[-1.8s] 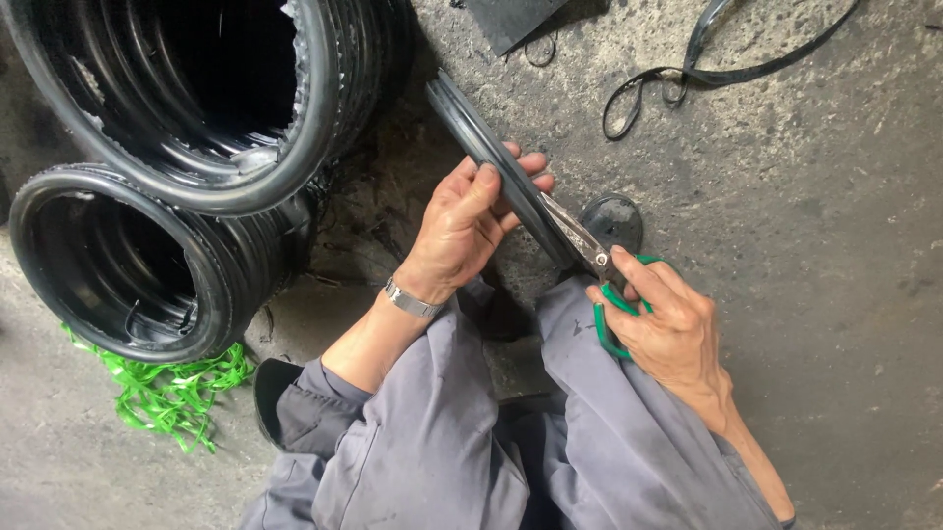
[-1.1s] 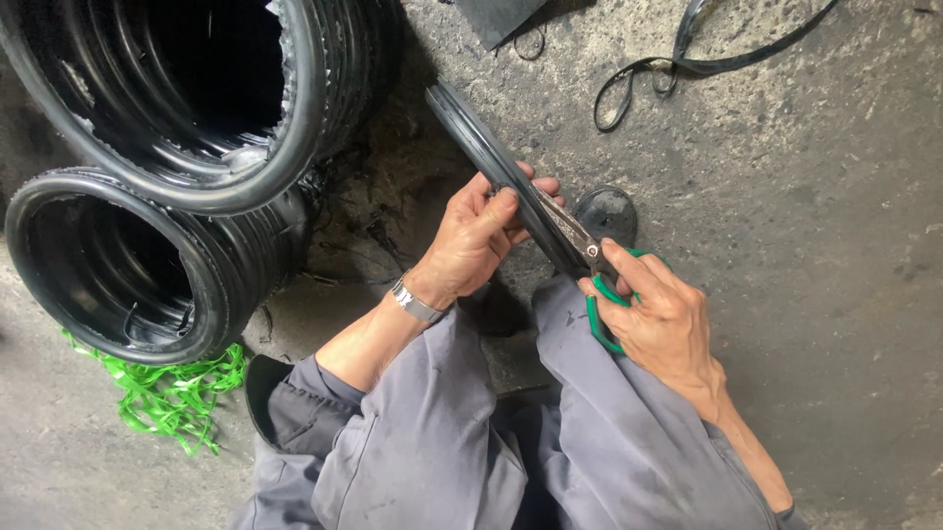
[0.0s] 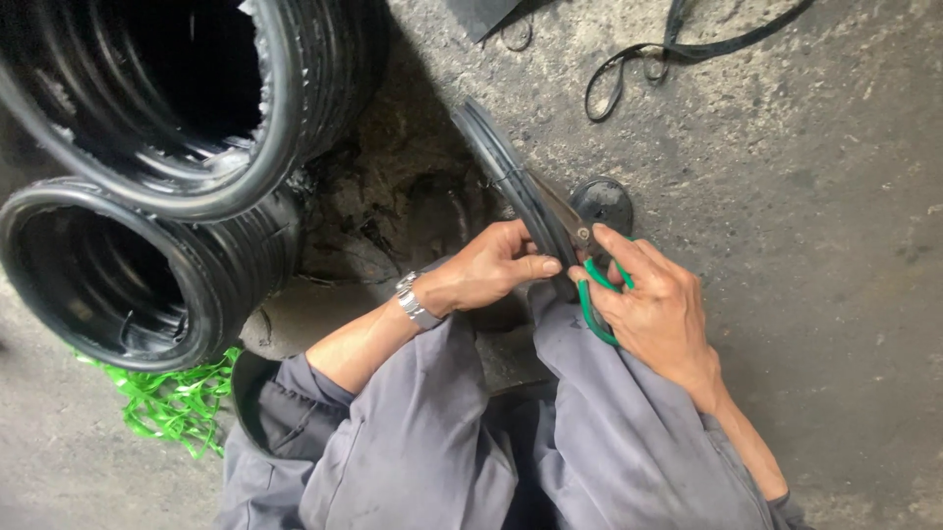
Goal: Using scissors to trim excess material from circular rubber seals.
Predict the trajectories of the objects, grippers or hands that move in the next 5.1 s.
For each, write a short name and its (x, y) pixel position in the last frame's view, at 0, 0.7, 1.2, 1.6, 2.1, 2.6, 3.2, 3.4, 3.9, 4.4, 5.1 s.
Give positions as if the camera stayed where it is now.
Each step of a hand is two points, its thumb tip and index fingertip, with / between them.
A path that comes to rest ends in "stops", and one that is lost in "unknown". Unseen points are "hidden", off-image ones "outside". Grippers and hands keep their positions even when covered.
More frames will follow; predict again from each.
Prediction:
black rubber ring seal: (520, 194) (471, 154) (486, 157) (484, 156) (484, 156) (503, 170) (483, 137) (484, 133) (488, 144) (493, 146) (519, 161)
green-handled scissors: (584, 236) (591, 248) (579, 239) (585, 242) (582, 240) (580, 231) (594, 242) (585, 238) (585, 234) (586, 235) (601, 228)
left hand: (556, 261)/(576, 242) (436, 143)/(468, 122) (463, 160)/(490, 141) (453, 155)/(479, 132) (467, 169)/(490, 146) (519, 202)/(539, 187) (455, 160)/(481, 133) (457, 156)/(479, 127) (487, 173)/(508, 149) (505, 185)/(523, 158) (497, 178)/(516, 145)
right hand: (575, 274)/(592, 228) (582, 279)/(600, 234) (574, 274)/(593, 228) (580, 278)/(600, 229) (576, 279)/(593, 232) (573, 271)/(594, 221) (583, 271)/(608, 221) (580, 274)/(600, 227) (579, 270)/(594, 232) (580, 272)/(601, 224) (578, 266)/(609, 219)

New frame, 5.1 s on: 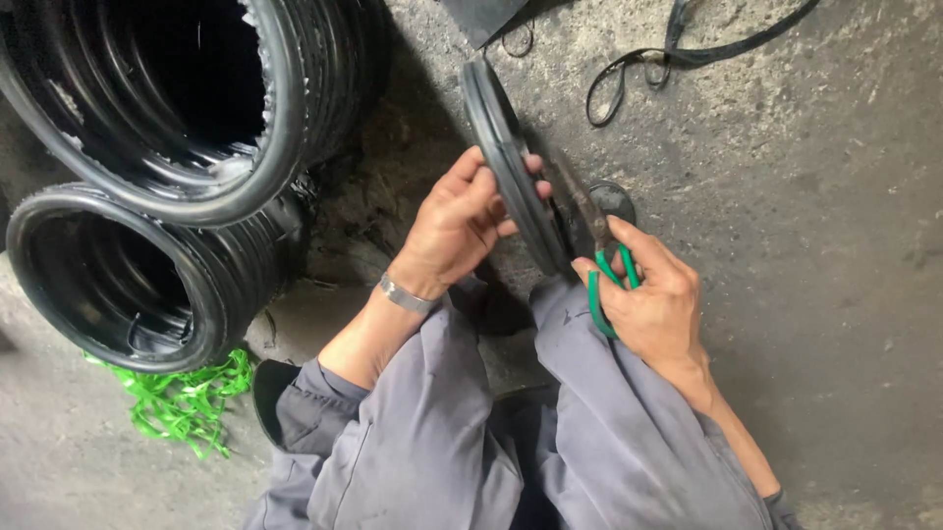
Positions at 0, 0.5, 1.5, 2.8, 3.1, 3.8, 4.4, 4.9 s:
black rubber ring seal: (516, 168) (471, 148) (491, 164) (514, 180) (531, 169) (491, 157) (499, 164) (511, 170)
green-handled scissors: (598, 231) (583, 244) (587, 235) (583, 229) (590, 229) (589, 249) (588, 246) (591, 237)
left hand: (494, 185)/(513, 153) (449, 158)/(474, 129) (494, 188)/(516, 159) (537, 230)/(550, 211) (547, 240)/(564, 207) (463, 165)/(486, 133) (486, 185)/(503, 152) (533, 219)/(544, 189)

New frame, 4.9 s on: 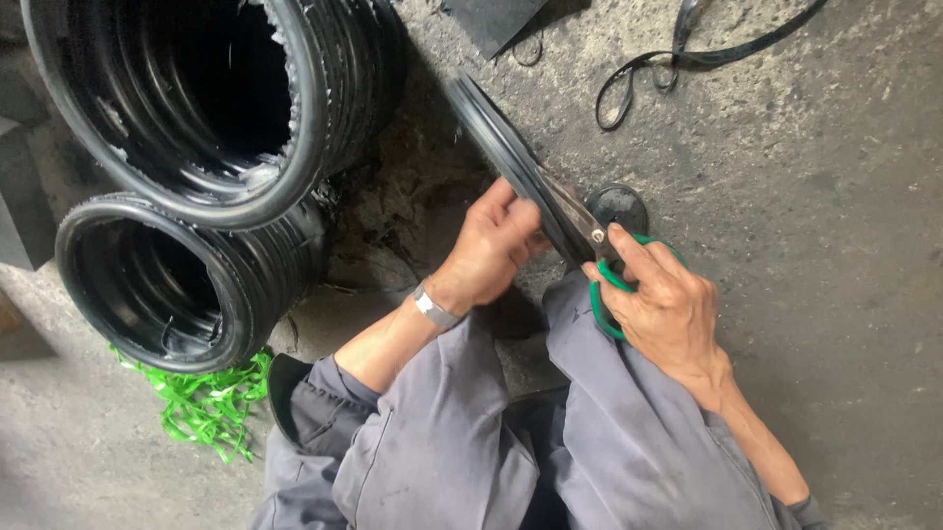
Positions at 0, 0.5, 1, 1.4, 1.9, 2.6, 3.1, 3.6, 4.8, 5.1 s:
black rubber ring seal: (519, 171) (518, 178) (488, 161) (464, 157) (452, 169) (469, 173) (468, 177) (480, 181) (483, 180) (491, 185)
green-handled scissors: (598, 237) (627, 225) (556, 261) (535, 225) (535, 220) (571, 249) (562, 250) (560, 245) (568, 251) (576, 239)
left hand: (540, 220)/(552, 190) (495, 208)/(513, 172) (519, 217)/(510, 181) (502, 191)/(480, 166) (496, 192)/(471, 162) (446, 173)/(472, 148) (457, 186)/(482, 163) (485, 204)/(506, 183) (492, 207)/(513, 183) (512, 218)/(530, 194)
right hand: (589, 273)/(609, 228) (613, 262)/(626, 218) (586, 281)/(547, 267) (621, 270)/(638, 253) (550, 269)/(563, 199) (582, 292)/(591, 242) (570, 294)/(577, 241) (566, 293)/(574, 239) (575, 299)/(577, 248) (579, 283)/(588, 230)

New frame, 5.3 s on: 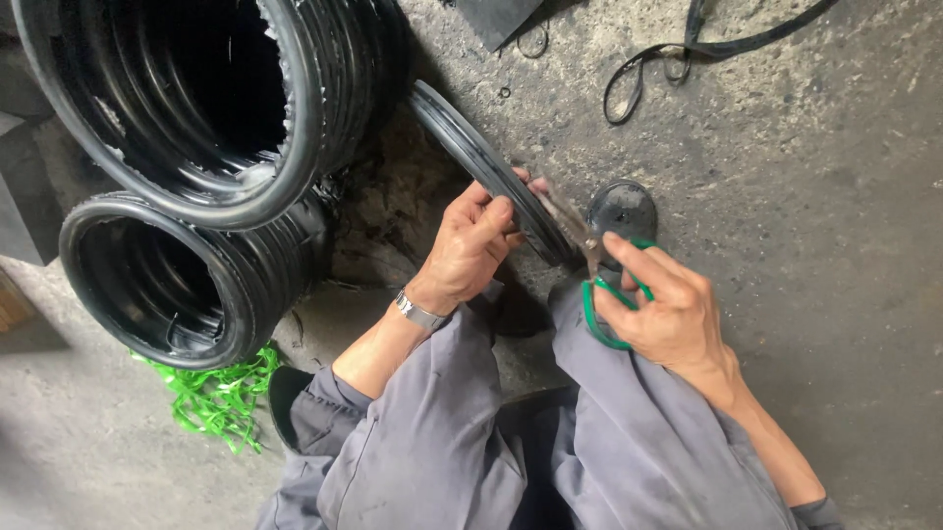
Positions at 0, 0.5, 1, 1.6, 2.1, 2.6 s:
black rubber ring seal: (494, 174) (489, 179) (486, 182) (505, 199) (483, 185) (503, 181)
green-handled scissors: (591, 246) (575, 250) (573, 250) (582, 235) (574, 256) (581, 209)
left hand: (502, 199)/(522, 174) (500, 209)/(520, 183) (510, 217)/(529, 192) (537, 240)/(547, 210) (499, 223)/(504, 175) (545, 245)/(547, 232)
right hand: (599, 284)/(609, 230) (583, 299)/(585, 249) (582, 299)/(587, 242) (586, 278)/(599, 227) (585, 304)/(589, 249) (568, 263)/(588, 203)

